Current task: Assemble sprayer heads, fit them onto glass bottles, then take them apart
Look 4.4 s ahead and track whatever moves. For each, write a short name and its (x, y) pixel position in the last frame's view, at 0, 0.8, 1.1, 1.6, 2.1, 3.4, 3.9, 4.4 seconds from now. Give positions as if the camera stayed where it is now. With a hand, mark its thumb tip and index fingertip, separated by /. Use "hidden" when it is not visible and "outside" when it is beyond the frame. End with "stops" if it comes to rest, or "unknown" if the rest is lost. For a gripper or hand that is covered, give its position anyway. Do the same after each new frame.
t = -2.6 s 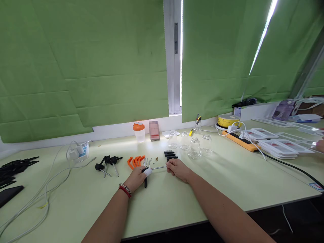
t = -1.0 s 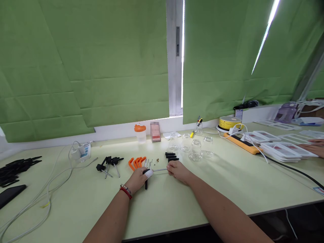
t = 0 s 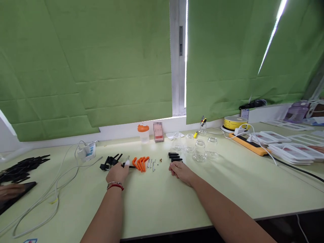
black sprayer head with metal tube: (115, 162) (115, 162) (113, 163) (109, 164) (140, 171) (148, 178) (146, 177) (145, 177)
left hand: (126, 163)/(124, 167) (117, 173)/(119, 168) (117, 172)/(119, 168) (114, 166)/(115, 163) (140, 161)/(141, 165) (151, 184)/(151, 178) stops
right hand: (170, 163)/(170, 171) (170, 165)/(171, 172) (170, 166)/(171, 173) (170, 166)/(171, 172) (169, 166)/(171, 172) (167, 169)/(165, 170) (159, 160)/(161, 161) (163, 159)/(162, 162)

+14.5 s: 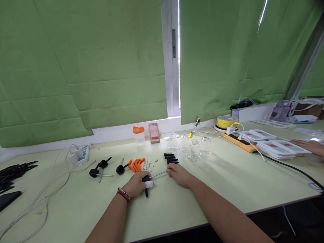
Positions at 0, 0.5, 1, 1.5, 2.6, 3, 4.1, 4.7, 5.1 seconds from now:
black sprayer head with metal tube: (148, 179) (148, 179) (148, 179) (148, 179) (148, 179) (148, 181) (111, 171) stops
black sprayer head with metal tube: (95, 173) (95, 173) (95, 173) (95, 173) (95, 173) (95, 173) (95, 173) (92, 173) (86, 166)
left hand: (153, 183)/(152, 181) (153, 183)/(152, 181) (153, 183)/(152, 180) (153, 183)/(152, 181) (153, 184)/(152, 181) (154, 184)/(152, 181) (111, 166)/(109, 171) (97, 174)/(94, 170) (91, 163)/(83, 161)
right hand: (168, 170)/(169, 174) (168, 170)/(168, 173) (168, 171)/(169, 174) (168, 172)/(167, 172) (168, 172)/(169, 175) (169, 174)/(170, 177) (168, 171)/(170, 176) (166, 171)/(164, 172) (162, 163)/(156, 159)

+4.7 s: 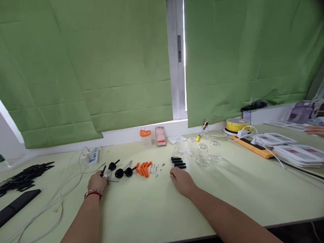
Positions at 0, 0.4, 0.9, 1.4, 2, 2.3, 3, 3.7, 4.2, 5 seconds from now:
black sprayer head with metal tube: (102, 175) (97, 168) (141, 190) (151, 191) (159, 186) stops
left hand: (106, 175)/(104, 172) (101, 164)/(94, 162) (146, 181)/(140, 191) (157, 179)/(149, 189) (167, 186)/(162, 189) (163, 192)/(159, 189) stops
right hand: (173, 175)/(171, 176) (169, 166)/(163, 163) (170, 170)/(168, 175) (173, 175)/(173, 178) (174, 173)/(174, 178) (175, 172)/(176, 175) (177, 177)/(176, 175) (176, 178)/(176, 178) (177, 180)/(176, 179) (177, 179)/(178, 182)

